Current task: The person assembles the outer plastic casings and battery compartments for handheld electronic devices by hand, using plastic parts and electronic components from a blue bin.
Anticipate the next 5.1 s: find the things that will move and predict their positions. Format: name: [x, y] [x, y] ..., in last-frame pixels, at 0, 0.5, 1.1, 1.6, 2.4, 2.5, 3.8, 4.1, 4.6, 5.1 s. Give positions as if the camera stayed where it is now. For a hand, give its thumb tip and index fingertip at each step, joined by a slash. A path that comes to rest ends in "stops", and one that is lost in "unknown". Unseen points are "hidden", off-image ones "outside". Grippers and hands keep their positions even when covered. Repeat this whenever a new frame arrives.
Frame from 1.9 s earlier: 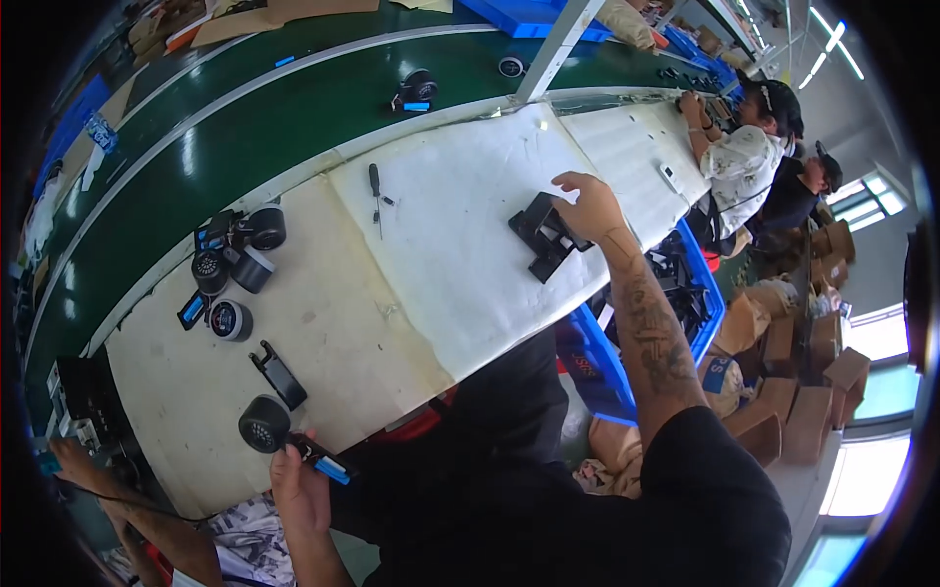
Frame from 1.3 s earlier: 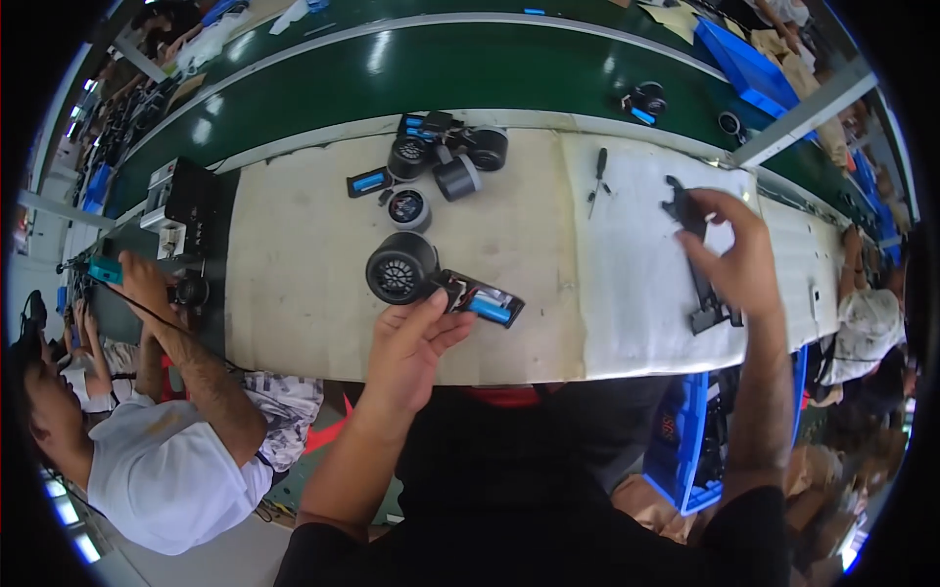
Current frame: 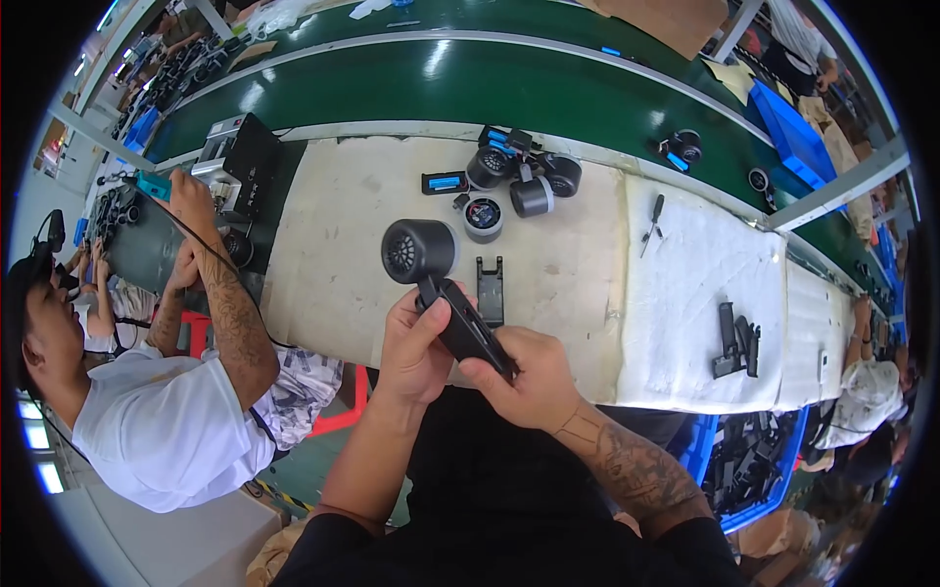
black handheld fan with blue battery: [436, 286] [374, 271] [351, 274] [351, 274] [351, 274] [351, 274] hidden hidden hidden hidden
black handheld fan with blue battery: [680, 150] [680, 150] [674, 146] [592, 317] [524, 315] [517, 318] [491, 296] [503, 311] [524, 278] [524, 284]
black plastic handle cover: [473, 332] [376, 309] [344, 304] [344, 304] [344, 304] [344, 304] hidden hidden hidden hidden
left hand: [441, 309]/[459, 285] [388, 296]/[375, 285] [344, 330]/[310, 307] [447, 284]/[486, 296] [519, 319]/[503, 288] [519, 319]/[502, 288] [491, 282]/[478, 272] [470, 282]/[487, 280] [507, 294]/[515, 286] [530, 316]/[536, 306]
right hand: [464, 367]/[488, 363] [575, 254]/[576, 247] [679, 146]/[682, 124] [607, 348]/[594, 259] [564, 333]/[539, 303] [577, 316]/[534, 319] [555, 341]/[550, 359] [545, 349]/[546, 293] [580, 260]/[579, 227] [552, 266]/[548, 232]

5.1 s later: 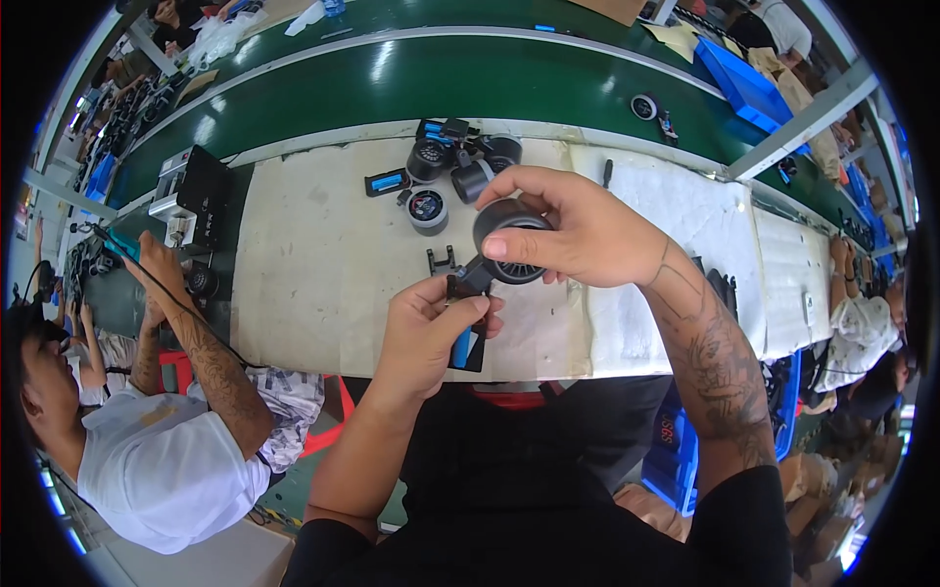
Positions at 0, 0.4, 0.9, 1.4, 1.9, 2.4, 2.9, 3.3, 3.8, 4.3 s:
black handheld fan with blue battery: [483, 270] [480, 274] [488, 282] [396, 350] [459, 288] [461, 261] [460, 262] [461, 266] [445, 276] [457, 262]
black plastic handle cover: hidden hidden hidden [733, 311] [727, 262] [504, 288] [506, 288] [502, 287] [498, 308] [474, 319]
left hand: [483, 299]/[488, 288] [485, 298]/[490, 289] [487, 302]/[498, 293] [382, 355]/[403, 350] [457, 299]/[475, 288] [456, 263]/[487, 247] [450, 270]/[485, 251] [445, 269]/[483, 256] [467, 300]/[464, 263] [455, 260]/[478, 271]
right hand: [488, 244]/[487, 212] [474, 263]/[482, 222] [468, 283]/[487, 239] [732, 288]/[739, 276] [716, 277]/[715, 256] [512, 318]/[523, 263] [509, 316]/[520, 254] unknown

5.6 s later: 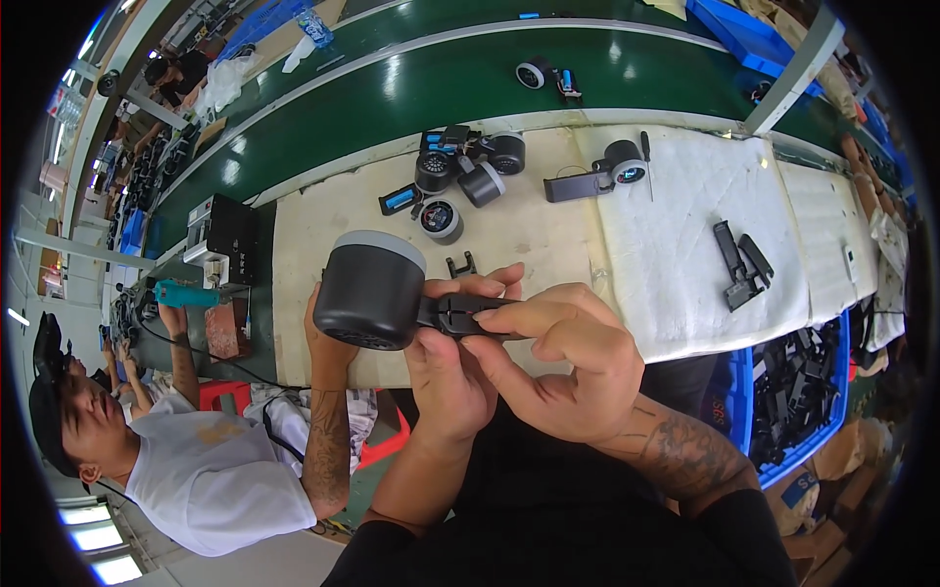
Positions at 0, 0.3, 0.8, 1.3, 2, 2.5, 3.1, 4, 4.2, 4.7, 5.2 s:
black handheld fan with blue battery: [604, 176] [604, 176] [604, 176] [604, 176] [705, 173] [830, 219] stops
black handheld fan with blue battery: [419, 307] [422, 306] [426, 305] [434, 330] [344, 333] [406, 303] [431, 306] [421, 342] [424, 343] [433, 344] [434, 342]
black plastic handle cover: [574, 186] [574, 186] [574, 186] [574, 186] [675, 157] [761, 188] [842, 233] stops
black plastic handle cover: [474, 316] [477, 313] [479, 310] [466, 347] [366, 363] [428, 343] [485, 305] [484, 321] [488, 324] [498, 326] [498, 326]
left hand: [415, 343]/[449, 279] [424, 339]/[449, 276] [428, 333]/[450, 277] [439, 344]/[435, 320] [366, 348]/[342, 329] [383, 307]/[417, 301] [465, 346]/[458, 279] [466, 377]/[444, 305] [470, 377]/[448, 306] [474, 381]/[456, 304] [476, 374]/[456, 304]
right hand: [477, 342]/[546, 351] [482, 341]/[547, 353] [482, 332]/[539, 322] [487, 345]/[491, 318] [680, 186]/[680, 165] [826, 200]/[830, 206] [499, 331]/[526, 324] [491, 353]/[525, 359] [492, 350]/[497, 329] [500, 355]/[505, 335] [502, 352]/[506, 334]

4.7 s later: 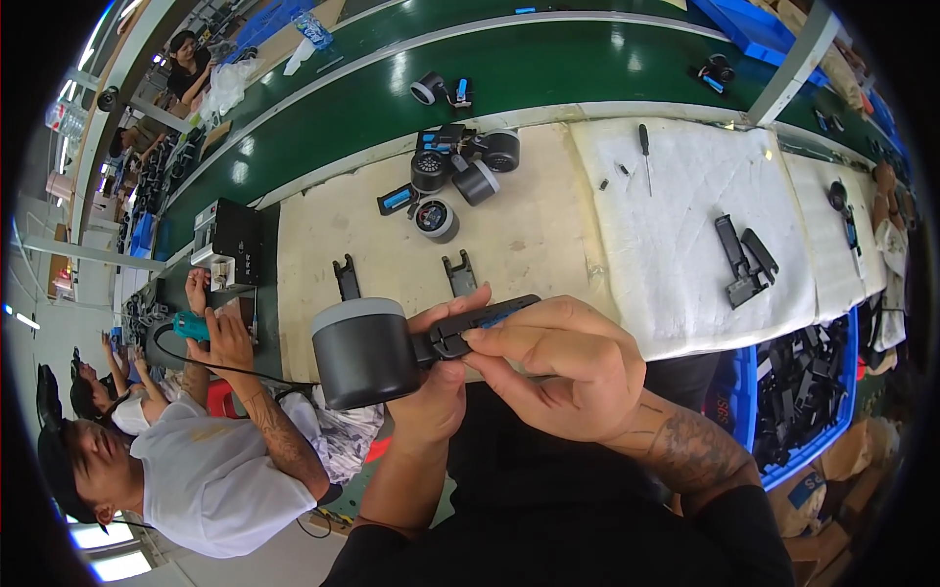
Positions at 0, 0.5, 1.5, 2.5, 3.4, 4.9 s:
black handheld fan with blue battery: [414, 345] [415, 344] [424, 349] [438, 351] [407, 381] [421, 349]
black plastic handle cover: [477, 327] [477, 328] [475, 325] [479, 326] [463, 357] [460, 360]
left hand: [455, 381]/[439, 306] [457, 374]/[439, 306] [471, 373]/[444, 307] [483, 386]/[448, 307] [460, 420]/[414, 337] [464, 394]/[434, 305]
right hand: [480, 356]/[481, 337] [482, 353]/[481, 336] [483, 355]/[504, 330] [499, 347]/[521, 318] [476, 387]/[559, 411] [498, 341]/[502, 275]

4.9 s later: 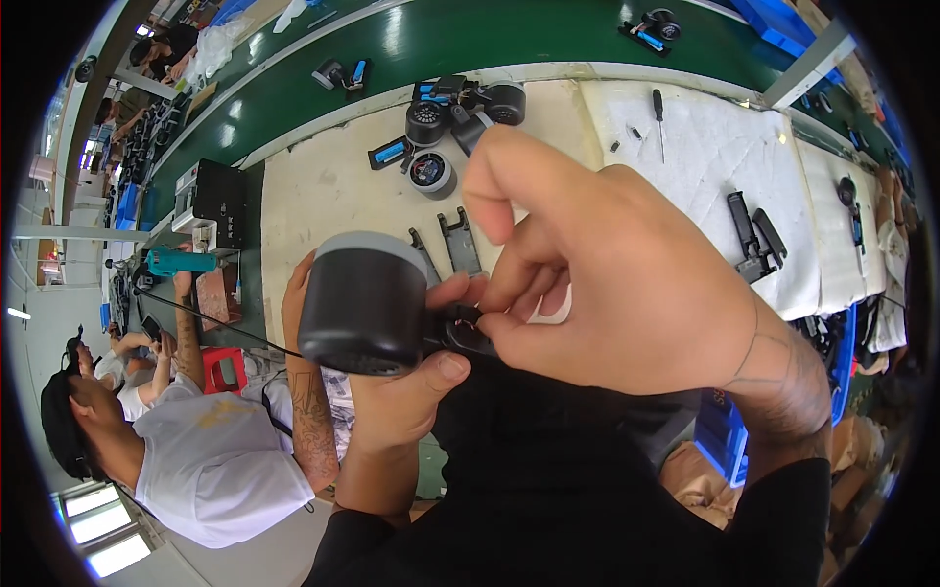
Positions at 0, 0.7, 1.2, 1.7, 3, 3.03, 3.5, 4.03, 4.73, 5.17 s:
black handheld fan with blue battery: [416, 320] [389, 268] [333, 227] [301, 246] stops
black handheld fan with blue battery: [342, 75] [342, 75] [342, 75] [342, 75] [413, 356] [408, 345] [405, 200] [404, 254] [447, 287] [360, 269]
black plastic handle cover: [464, 335] [433, 314] [334, 258] [298, 273] stops
left hand: [463, 370]/[429, 266] [399, 286]/[419, 254] [361, 247]/[350, 245] [272, 187]/[249, 194] [471, 298]/[527, 310] [474, 300]/[523, 306] [489, 283]/[482, 250] [466, 253]/[477, 233] [478, 245]/[482, 242] [506, 263]/[516, 244]
right hand: [506, 310]/[517, 230] [448, 361]/[485, 352] [415, 286]/[440, 273] [578, 184]/[594, 186] [541, 346]/[504, 269] [543, 339]/[514, 260] [571, 224]/[518, 264] [531, 320]/[532, 226] [555, 294]/[533, 244] [555, 255]/[550, 138]

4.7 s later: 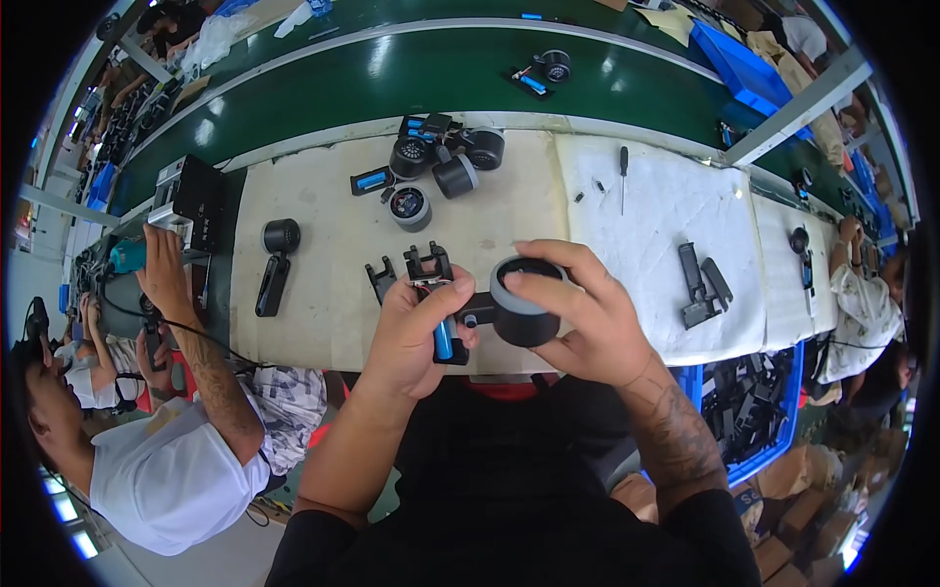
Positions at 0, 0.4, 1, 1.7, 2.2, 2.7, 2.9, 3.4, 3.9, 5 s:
black handheld fan with blue battery: [486, 310] [498, 276] [509, 270] [527, 280] [525, 293] [434, 324] [458, 319] [451, 252] [477, 249] [420, 241]
black plastic handle cover: [717, 280] [717, 280] [717, 280] [717, 280] [717, 280] [717, 280] [711, 274] [600, 283] [521, 281] [452, 287]
left hand: [457, 278]/[459, 276] [481, 296]/[490, 281] [497, 299]/[507, 291] [514, 310]/[519, 303] [516, 314]/[523, 309] [424, 334]/[436, 325] [450, 332]/[461, 323] [443, 258]/[463, 254] [458, 257]/[478, 249] [433, 265]/[425, 250]
right hand: [521, 326]/[509, 282] [529, 293]/[534, 193] [542, 282]/[528, 174] [561, 286]/[522, 192] [532, 291]/[505, 228] [712, 267]/[717, 251] [709, 289]/[713, 265] [606, 298]/[603, 280] [531, 307]/[518, 276] [468, 321]/[488, 322]

